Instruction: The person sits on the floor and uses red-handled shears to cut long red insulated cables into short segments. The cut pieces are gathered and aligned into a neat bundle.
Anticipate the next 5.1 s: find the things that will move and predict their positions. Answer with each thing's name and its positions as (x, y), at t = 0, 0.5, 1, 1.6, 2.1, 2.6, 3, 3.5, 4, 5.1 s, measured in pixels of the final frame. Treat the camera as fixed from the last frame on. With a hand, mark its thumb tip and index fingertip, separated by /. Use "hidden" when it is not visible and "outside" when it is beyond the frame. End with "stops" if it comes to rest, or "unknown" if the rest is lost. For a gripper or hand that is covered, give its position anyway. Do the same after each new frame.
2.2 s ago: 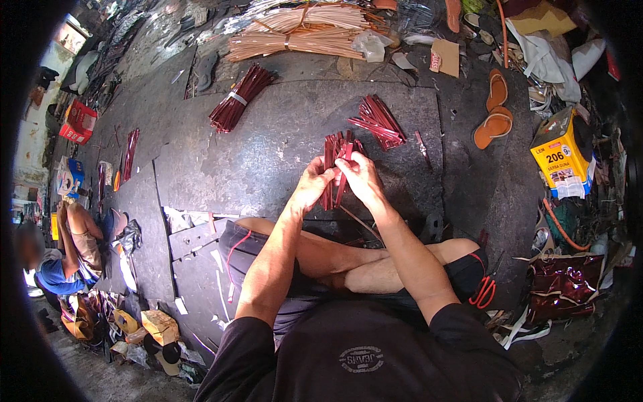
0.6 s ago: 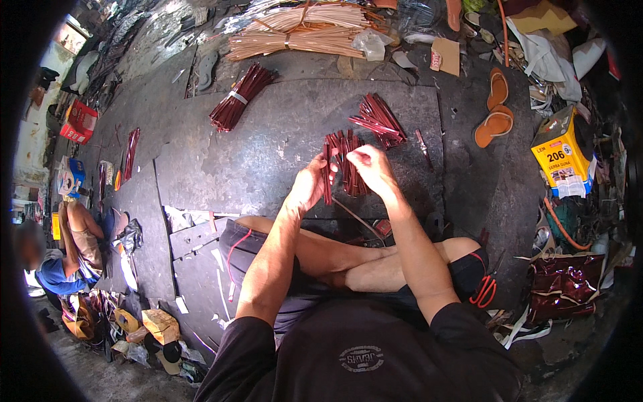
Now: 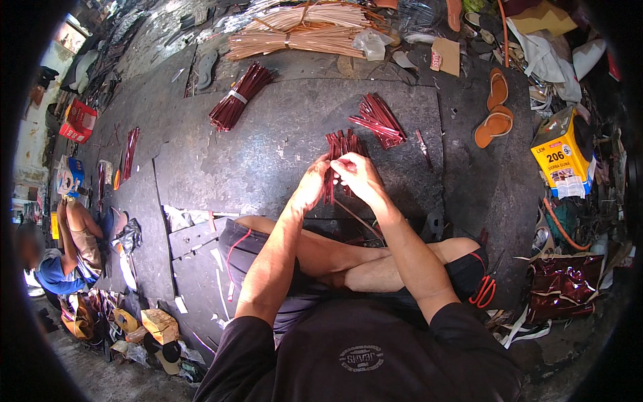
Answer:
bundle of short shiny red strips: (347, 161) (347, 161) (347, 161) (347, 161) (347, 161) (347, 161) (342, 152) (343, 154) (323, 154) (333, 171)
single short red strip: (330, 176) (331, 175) (362, 155) (386, 153) (447, 146) (478, 212) stops
left hand: (329, 161)/(335, 154) (326, 161)/(339, 155) (334, 150)/(330, 140) (329, 167)/(324, 157) (329, 165)/(327, 156) (324, 161)/(320, 154) (340, 145)/(340, 156) (367, 165)/(348, 144) (339, 157)/(343, 152) (346, 166)/(342, 157)
right hand: (334, 165)/(336, 164) (333, 170)/(334, 166) (363, 149)/(361, 144) (390, 159)/(390, 155) (448, 156)/(448, 150) (449, 175)/(454, 166) (335, 173)/(359, 153) (331, 168)/(343, 145) (316, 198)/(318, 175) (348, 155)/(348, 157)

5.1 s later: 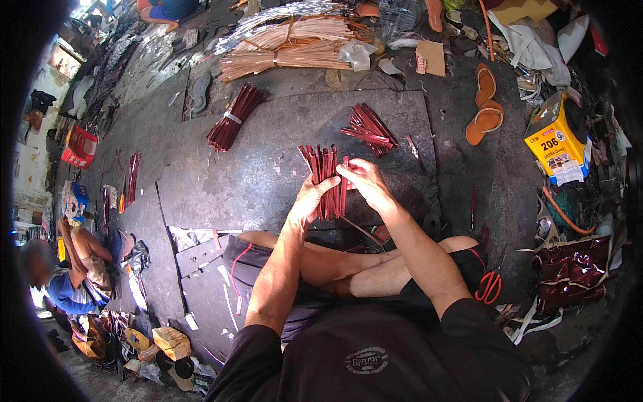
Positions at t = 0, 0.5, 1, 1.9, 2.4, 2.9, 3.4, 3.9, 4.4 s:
right hand: (340, 167)/(341, 168) (350, 161)/(354, 163) (342, 167)/(341, 168) (342, 167)/(342, 167) (338, 168)/(340, 171) (349, 161)/(350, 163) (336, 170)/(337, 172) (337, 171)/(337, 169) (343, 167)/(345, 163)

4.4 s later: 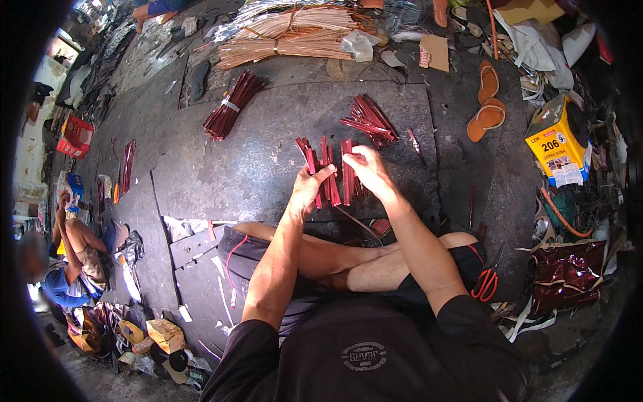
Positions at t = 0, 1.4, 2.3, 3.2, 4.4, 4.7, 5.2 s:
right hand: (345, 157)/(347, 154) (343, 157)/(344, 160) (332, 167)/(338, 168) (350, 158)/(351, 160) (354, 152)/(356, 152) (340, 160)/(346, 160) (341, 159)/(342, 158)

